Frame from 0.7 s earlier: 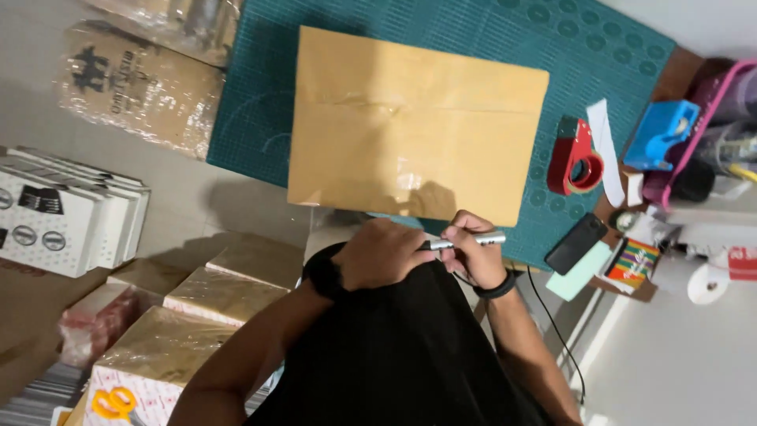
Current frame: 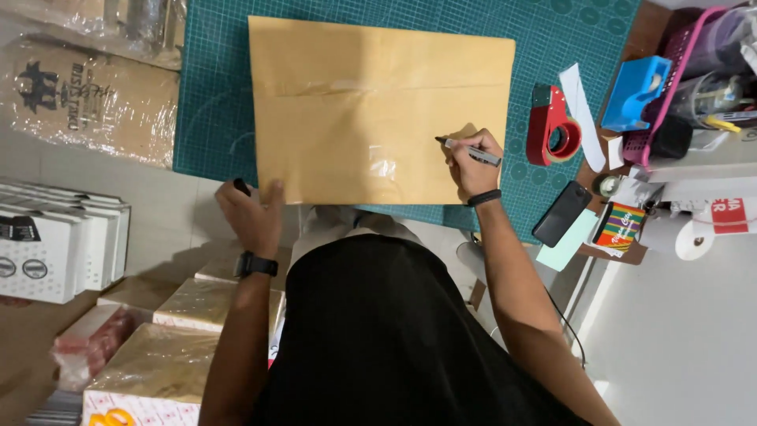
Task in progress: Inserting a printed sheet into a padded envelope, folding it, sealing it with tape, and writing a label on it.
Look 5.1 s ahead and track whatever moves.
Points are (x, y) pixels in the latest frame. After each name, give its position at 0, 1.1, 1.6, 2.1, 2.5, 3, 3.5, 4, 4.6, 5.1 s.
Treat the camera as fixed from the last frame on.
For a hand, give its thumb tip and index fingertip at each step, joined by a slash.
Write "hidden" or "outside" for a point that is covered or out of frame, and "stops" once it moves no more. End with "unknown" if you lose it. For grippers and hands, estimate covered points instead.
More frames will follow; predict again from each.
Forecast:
large yellow padded envelope: (378, 115) (378, 115) (378, 115) (378, 115) (378, 115) (378, 115) (378, 115) (378, 115) (378, 115) (347, 121)
grey marker pen: (470, 150) (480, 149) (478, 157) (475, 167) (473, 173) (482, 167) (484, 166) (468, 213) (461, 222) outside
black marker cap: (241, 187) (242, 195) (242, 195) (243, 196) (246, 197) (244, 197) (243, 194) (392, 210) (420, 212) hidden
left hand: (275, 181)/(242, 184) (278, 178)/(253, 197) (280, 180)/(253, 199) (280, 181)/(253, 197) (280, 181)/(255, 198) (278, 180)/(254, 198) (277, 183)/(253, 196) (404, 223)/(385, 207) (429, 231)/(413, 201) (236, 146)/(214, 140)
right hand: (450, 140)/(458, 144) (461, 137)/(471, 140) (466, 147)/(475, 156) (462, 156)/(470, 166) (458, 157)/(467, 166) (473, 152)/(480, 163) (476, 154)/(483, 165) (434, 206)/(448, 207) (439, 216)/(444, 216) (753, 127)/outside

